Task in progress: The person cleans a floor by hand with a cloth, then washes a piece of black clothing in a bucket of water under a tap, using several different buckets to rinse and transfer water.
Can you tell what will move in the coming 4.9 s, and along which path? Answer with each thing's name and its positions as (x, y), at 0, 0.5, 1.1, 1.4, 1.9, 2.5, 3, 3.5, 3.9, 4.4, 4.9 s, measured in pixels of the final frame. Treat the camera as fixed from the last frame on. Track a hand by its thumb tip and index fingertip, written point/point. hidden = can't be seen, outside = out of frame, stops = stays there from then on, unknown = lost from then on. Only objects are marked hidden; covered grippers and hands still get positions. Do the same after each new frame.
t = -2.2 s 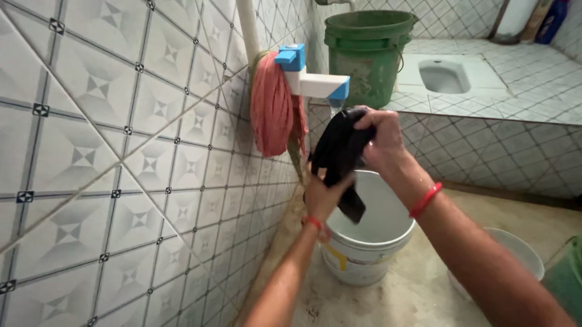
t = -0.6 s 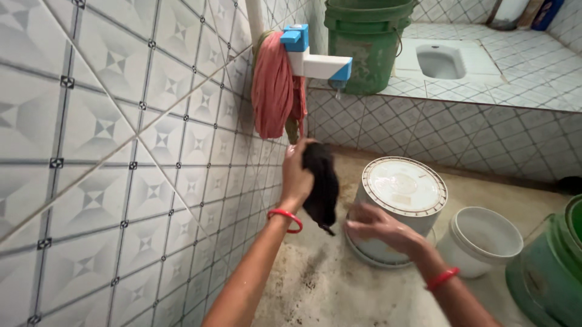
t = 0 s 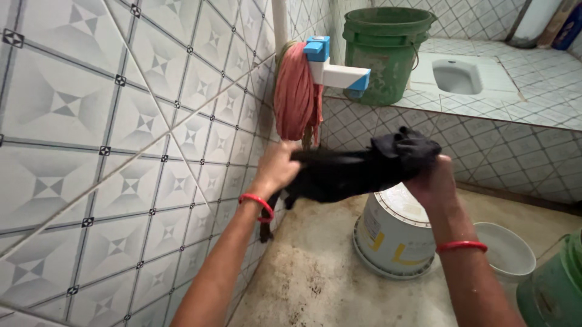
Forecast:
black garment: (350, 171) (324, 194) (310, 173) (343, 187) (347, 207) (348, 164) (345, 175) (341, 167) (331, 170) (342, 173) (328, 146)
left hand: (301, 166)/(304, 156) (320, 132)/(325, 138) (287, 126)/(287, 134) (333, 42)/(321, 24) (321, 32)/(310, 32) (362, 184)/(321, 151) (324, 162)/(328, 148) (340, 187)/(338, 154) (333, 156)/(344, 162) (360, 178)/(359, 182) (345, 158)/(340, 160)
right hand: (418, 150)/(403, 137) (353, 201)/(350, 174) (352, 137)/(347, 129) (359, 128)/(353, 129) (362, 162)/(360, 155) (360, 123)/(355, 118) (367, 164)/(358, 148) (348, 158)/(349, 132) (358, 138)/(351, 138) (331, 149)/(331, 147) (317, 146)/(339, 136)

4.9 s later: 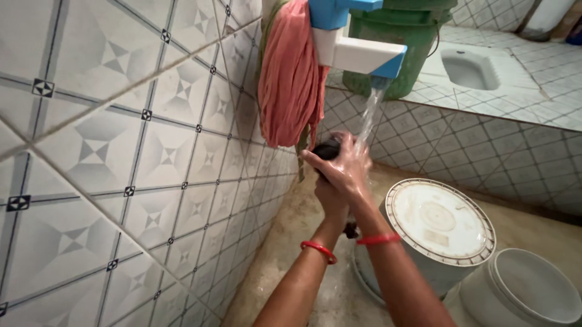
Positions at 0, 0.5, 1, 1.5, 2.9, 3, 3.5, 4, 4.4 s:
black garment: (327, 153) (325, 179) (347, 173) (351, 224) (341, 185) (341, 177) (339, 173) (349, 185) (353, 192)
left hand: (348, 168)/(341, 169) (345, 173)/(334, 168) (367, 188)/(357, 178) (349, 193)/(374, 191) (370, 196)/(356, 180) (362, 190)/(337, 153) (370, 178)/(356, 170) (353, 183)/(364, 176) (331, 170)/(343, 153)
right hand: (315, 153)/(343, 140) (394, 181)/(367, 166) (364, 184)/(351, 178) (384, 175)/(354, 171) (392, 162)/(353, 168) (378, 165)/(348, 167) (364, 174)/(353, 171) (408, 160)/(384, 144) (371, 178)/(357, 167)

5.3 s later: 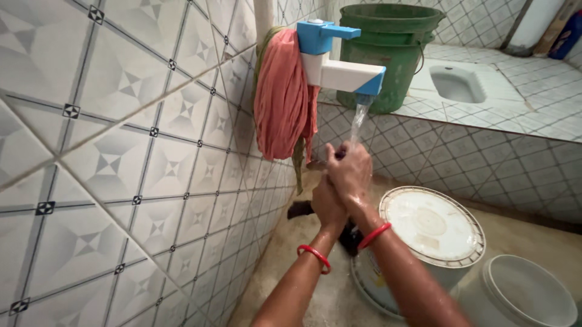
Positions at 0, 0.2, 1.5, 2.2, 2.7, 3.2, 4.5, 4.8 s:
black garment: (346, 232) (308, 172) (344, 187) (331, 184) (356, 214) (345, 218) (280, 229) (297, 210)
white bucket with yellow label: (422, 250) (422, 250) (422, 250) (422, 250) (422, 250) (422, 250) (339, 238) (358, 229)
left hand: (349, 179)/(337, 176) (326, 160)/(307, 164) (368, 194)/(351, 177) (357, 190)/(353, 190) (328, 183)/(344, 169) (358, 207)/(346, 208) (294, 230)/(286, 236) (313, 207)/(309, 209)
right hand: (325, 150)/(336, 155) (345, 186)/(346, 188) (368, 186)/(349, 184) (363, 191)/(353, 190) (371, 168)/(358, 160) (323, 168)/(329, 175) (385, 224)/(402, 223) (419, 233)/(427, 241)

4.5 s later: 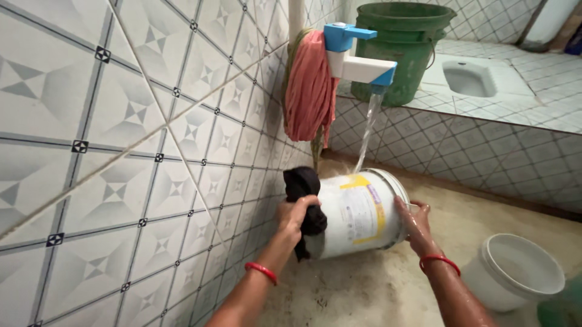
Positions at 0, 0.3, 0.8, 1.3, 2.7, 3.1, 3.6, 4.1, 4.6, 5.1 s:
black garment: (305, 202) (321, 183) (276, 195) (290, 192) (292, 190) (315, 194) (337, 194) (379, 189) (416, 178) (417, 154)
white bucket with yellow label: (355, 214) (372, 209) (363, 209) (360, 210) (415, 245) stops
left hand: (316, 202)/(309, 208) (335, 180)/(330, 184) (290, 204)/(275, 201) (303, 198)/(292, 197) (303, 195)/(294, 196) (328, 203)/(316, 199) (339, 188)/(347, 185) (376, 200)/(371, 163) (361, 196)/(343, 171) (338, 106)/(339, 75)
right hand: (396, 203)/(412, 205) (427, 212)/(435, 221) (352, 209)/(363, 187) (409, 192)/(431, 190) (331, 45)/(331, 41) (333, 34)/(345, 9) (355, 188)/(366, 152) (403, 202)/(393, 161) (471, 128)/(466, 134) (499, 106)/(470, 109)

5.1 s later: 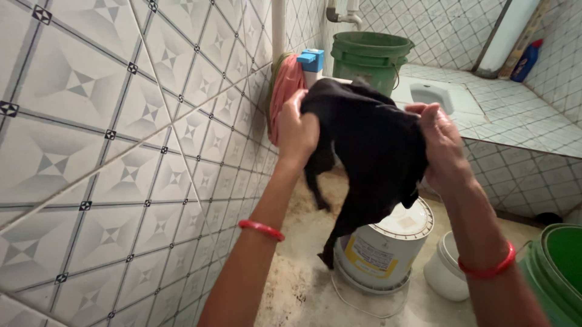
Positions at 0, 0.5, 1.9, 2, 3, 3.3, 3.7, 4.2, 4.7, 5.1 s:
black garment: (368, 150) (352, 162) (414, 144) (421, 168) (401, 200) (401, 200) (467, 204) (471, 201) stops
white bucket with yellow label: (382, 243) (382, 243) (382, 243) (382, 243) (382, 243) (390, 235) (450, 238) (444, 246) stops
small white tub: (447, 268) (447, 268) (447, 268) (447, 268) outside outside outside outside (465, 174) (385, 181)
green bucket with pale blue label: (553, 280) (553, 280) (553, 280) (553, 280) (553, 280) (553, 280) outside outside (355, 200) (314, 202)
left hand: (309, 113)/(310, 89) (272, 113)/(284, 101) (342, 192)/(337, 172) (351, 190)/(343, 172) (425, 259)/(413, 196) (402, 244)/(349, 195) (460, 262)/(407, 208) (404, 225)/(397, 232) (304, 220)/(335, 226) (279, 218)/(304, 216)
right hand: (427, 115)/(410, 118) (414, 145)/(393, 147) (506, 107)/(501, 98) (505, 147)/(509, 139) outside outside (552, 286)/outside outside (438, 188)/(426, 185) (387, 190)/(376, 187)

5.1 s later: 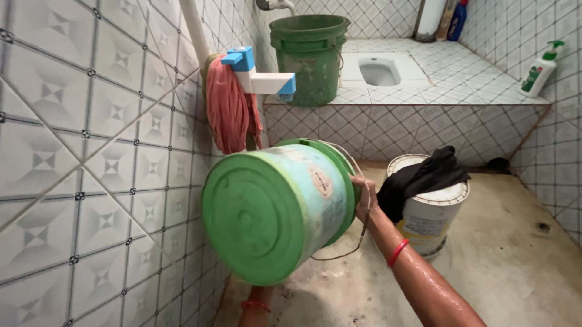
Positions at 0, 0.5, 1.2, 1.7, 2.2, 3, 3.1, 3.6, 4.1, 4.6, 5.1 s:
small white tub: (359, 166) (300, 181) (293, 206) stops
green bucket with pale blue label: (280, 209) (306, 196) (297, 202) (296, 208) (298, 195) stops
blue tap handle: (238, 59) (238, 59) (245, 60) (250, 60) stops
left hand: (254, 228)/(280, 219) (234, 237)/(234, 236) (322, 210)/(308, 225) (292, 217)/(282, 218) (298, 191)/(297, 199) (300, 150)/(319, 156) (307, 151)/(323, 158) (301, 145)/(316, 147) (299, 138)/(311, 139) (296, 137)/(306, 136) (294, 170)/(293, 172)
right hand: (353, 176)/(344, 175) (287, 211)/(295, 201) (219, 53)/(242, 53) (255, 57)/(243, 53) (314, 93)/(317, 91) (286, 115)/(283, 116) (281, 128)/(281, 130) (273, 161)/(275, 163) (278, 180)/(276, 187) (262, 183)/(264, 185) (290, 167)/(290, 167)

